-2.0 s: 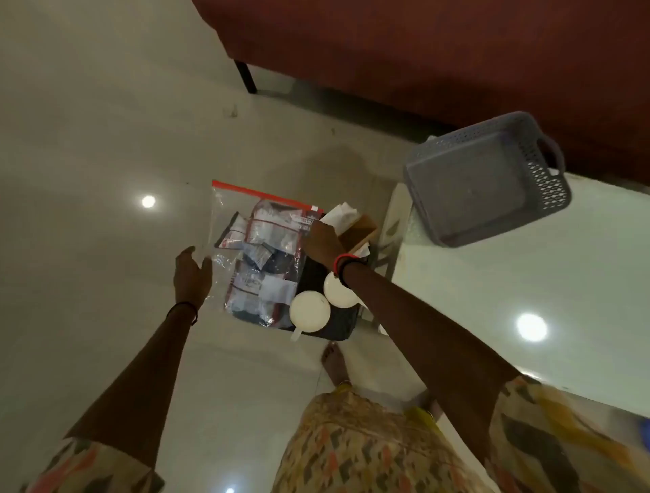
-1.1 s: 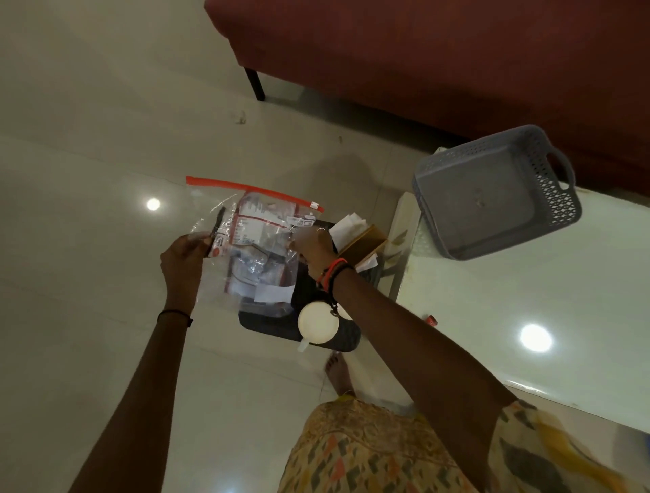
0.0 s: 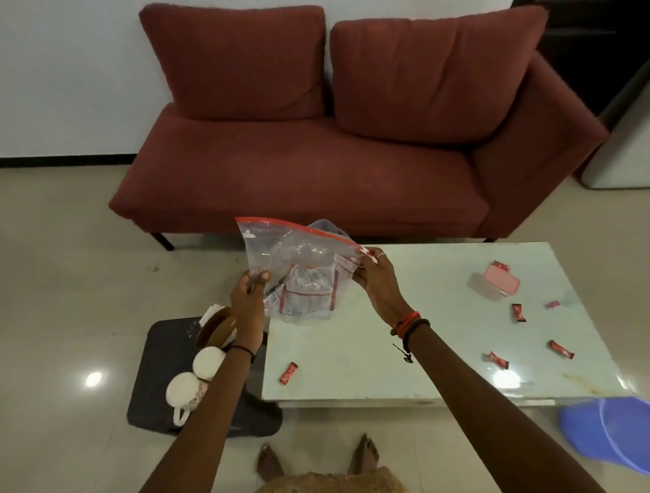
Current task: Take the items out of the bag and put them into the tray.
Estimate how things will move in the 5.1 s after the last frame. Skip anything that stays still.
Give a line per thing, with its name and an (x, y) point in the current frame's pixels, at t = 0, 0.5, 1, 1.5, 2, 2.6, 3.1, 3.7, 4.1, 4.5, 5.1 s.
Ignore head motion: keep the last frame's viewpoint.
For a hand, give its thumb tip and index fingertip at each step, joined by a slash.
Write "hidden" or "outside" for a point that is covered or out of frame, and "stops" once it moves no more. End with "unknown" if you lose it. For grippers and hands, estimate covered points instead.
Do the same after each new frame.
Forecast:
clear zip bag with red seal: (300, 266) (354, 294) (394, 303) (396, 311) (435, 278) (427, 274) (407, 295) (377, 306) (353, 293) (332, 280) (294, 260)
white snack packet with red edges: (309, 290) (375, 313) (402, 314) (401, 320) (435, 291) (434, 287) hidden hidden hidden hidden (297, 268)
white and yellow snack packet: hidden hidden hidden hidden hidden hidden hidden (365, 302) (344, 285) (326, 270) (302, 255)
white and black snack packet: (274, 296) (342, 316) hidden hidden hidden hidden hidden (371, 323) (345, 299) hidden hidden
left hand: (267, 275)/(268, 277) (323, 304)/(320, 300) (392, 285)/(389, 268) (419, 270)/(408, 264) (383, 292)/(374, 286) (404, 271)/(401, 263) (408, 279)/(403, 278) (351, 279)/(348, 282) (339, 264)/(333, 265) (320, 251)/(317, 251) (296, 231)/(296, 231)
right hand: (357, 254)/(353, 251) (412, 269)/(411, 268) (415, 277)/(410, 278) (432, 273)/(423, 271) (492, 247)/(481, 239) (457, 227)/(447, 229) (450, 242)/(441, 236) (412, 300)/(417, 285) (365, 286)/(360, 279) (323, 297)/(320, 294) (304, 253)/(304, 248)

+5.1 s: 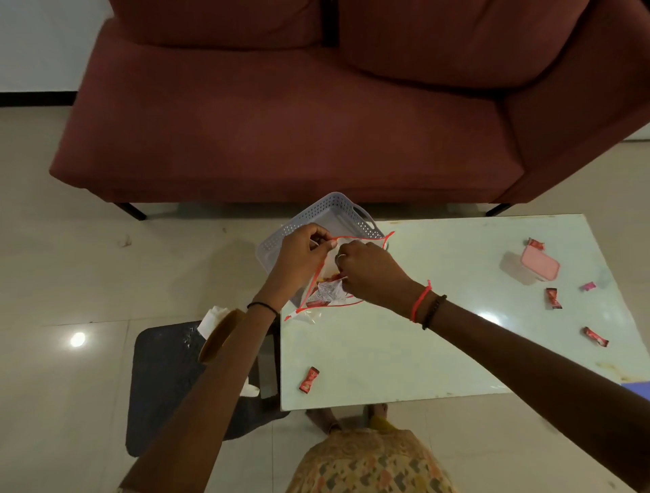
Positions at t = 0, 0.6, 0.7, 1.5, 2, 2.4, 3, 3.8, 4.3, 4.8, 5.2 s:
clear zip bag with red seal: (330, 280) (313, 254) (309, 251) (312, 248) (319, 252) (325, 257) (324, 259) (330, 273) (354, 282) (340, 277) (314, 271)
white snack packet with red edges: (333, 290) (403, 174) (388, 201) (369, 235) stops
white and yellow snack packet: (342, 273) (308, 249) (306, 246) (310, 244) (317, 248) (325, 255) (325, 258) (328, 264) (328, 261) (327, 257) (327, 253)
white and black snack packet: hidden (306, 272) (306, 269) (311, 265) (317, 269) (324, 275) (325, 279) (329, 284) (326, 284) (323, 283) (321, 283)
left hand: (331, 240)/(329, 237) (301, 229)/(298, 227) (298, 226)/(294, 224) (296, 227)/(294, 225) (303, 231)/(301, 228) (309, 238)/(306, 234) (307, 241)/(304, 238) (319, 246)/(315, 244) (342, 245)/(339, 242) (324, 247)/(320, 244) (297, 239)/(297, 237)
right hand: (343, 270)/(340, 260) (412, 170)/(416, 168) (399, 191)/(404, 192) (380, 221)/(378, 220) (382, 226)/(383, 219) (388, 236)/(389, 232) (393, 231)/(390, 229) (332, 255)/(324, 253) unknown

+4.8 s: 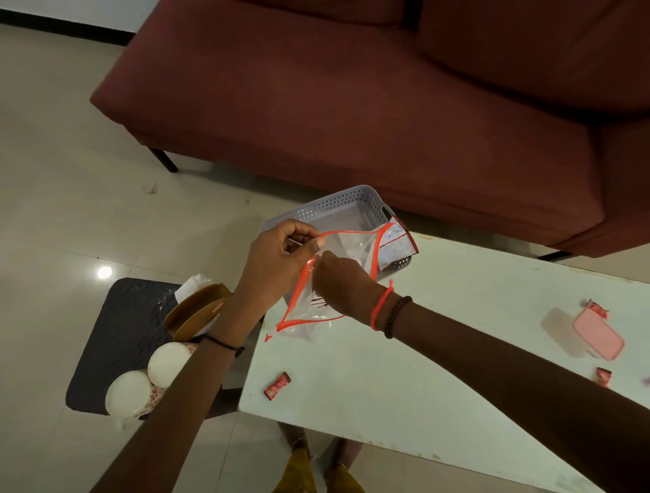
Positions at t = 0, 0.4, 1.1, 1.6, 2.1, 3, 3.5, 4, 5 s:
clear zip bag with red seal: (330, 280) (300, 263) (285, 219) (282, 215) (284, 216) (346, 276) (367, 362) (351, 357) (282, 279)
white and yellow snack packet: (316, 251) (314, 246) (388, 192) (377, 210) (376, 210) stops
white and black snack packet: (308, 283) (305, 282) (283, 242) (281, 238) (283, 239) hidden hidden (324, 364) (407, 214)
left hand: (320, 235)/(315, 230) (290, 218)/(291, 214) (281, 188)/(280, 184) (271, 185)/(274, 182) (275, 188)/(275, 183) (339, 243)/(340, 240) (364, 302)/(365, 299) (341, 300)/(337, 295) (257, 238)/(259, 235)
right hand: (324, 274)/(318, 272) (347, 223)/(333, 212) (393, 196)/(393, 199) (374, 219)/(381, 218) (392, 209)/(393, 207) (321, 298)/(314, 289) unknown

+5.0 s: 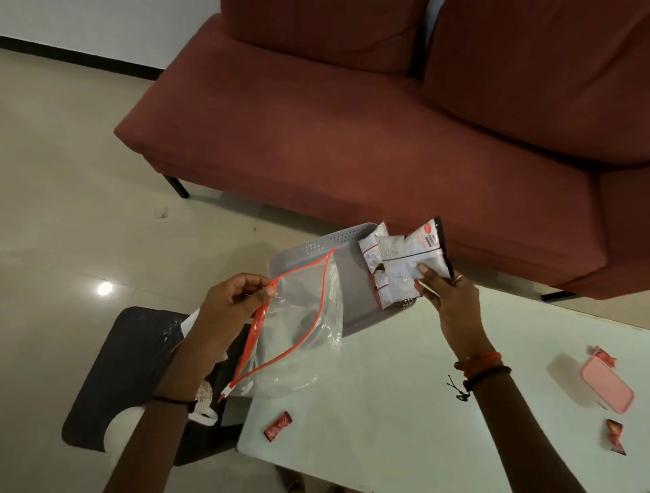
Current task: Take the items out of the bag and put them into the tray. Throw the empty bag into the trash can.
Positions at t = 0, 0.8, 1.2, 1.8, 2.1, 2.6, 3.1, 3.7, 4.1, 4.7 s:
clear zip bag with red seal: (292, 325) (275, 310) (273, 304) (320, 331) (340, 348) (395, 407) outside outside outside outside
white and black snack packet: (414, 259) (378, 284) stops
left hand: (271, 284)/(272, 281) (249, 264)/(252, 263) (247, 260)/(250, 257) (305, 294)/(307, 305) (333, 324)/(340, 339) (392, 462)/(396, 448) outside outside outside outside
right hand: (415, 270)/(418, 259) (394, 290)/(395, 291) (395, 282)/(396, 289) (296, 370)/(340, 305) (358, 356)/(363, 346) (472, 458)/(467, 437) outside outside outside outside

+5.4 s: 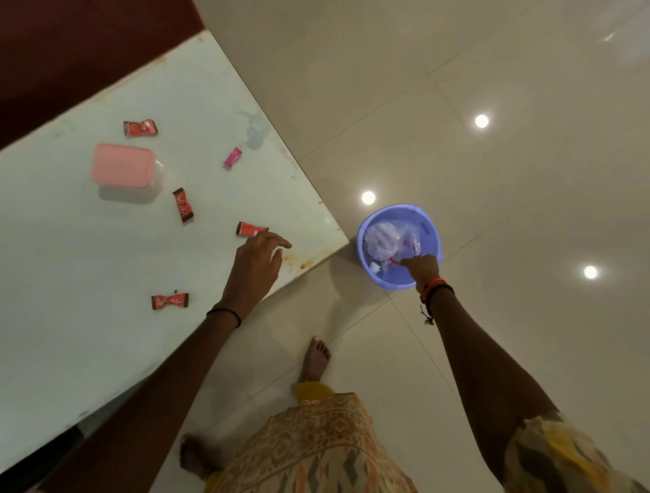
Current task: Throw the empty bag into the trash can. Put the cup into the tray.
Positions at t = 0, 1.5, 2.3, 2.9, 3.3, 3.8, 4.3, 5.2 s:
left hand: (275, 249)/(284, 246) outside outside outside outside outside outside outside
right hand: (397, 261)/(406, 263) outside outside outside outside outside outside outside

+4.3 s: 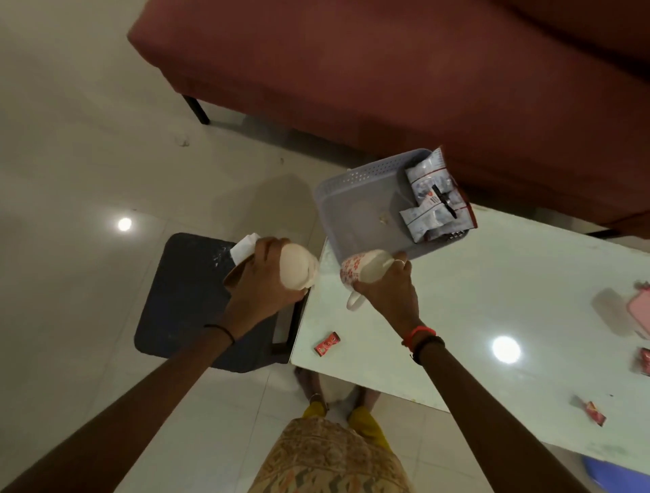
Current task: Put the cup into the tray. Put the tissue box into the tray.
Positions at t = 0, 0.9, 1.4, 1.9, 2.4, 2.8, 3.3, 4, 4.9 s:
white floral mug: (297, 267) (377, 191) (388, 187) stops
white floral mug: (367, 269) (401, 230) (397, 230) (402, 223) stops
brown wooden tissue holder: (236, 276) (236, 276) (236, 276) (236, 276) (236, 276) (236, 276) (252, 270) (273, 246) (351, 228)
left hand: (306, 294)/(288, 242) (378, 212)/(372, 175) (388, 209)/(384, 172) (385, 169)/(378, 166) (351, 161)/(348, 159) (260, 208)/(250, 199) (253, 290)/(236, 257) (252, 258)/(257, 232) (338, 213)/(358, 208)
right hand: (350, 284)/(391, 259) (389, 237)/(415, 212) (385, 237)/(409, 219) (388, 226)/(412, 215) (388, 227)/(419, 209) (360, 251)/(371, 239) (279, 269)/(264, 242) (298, 249)/(292, 230) (358, 242)/(368, 237)

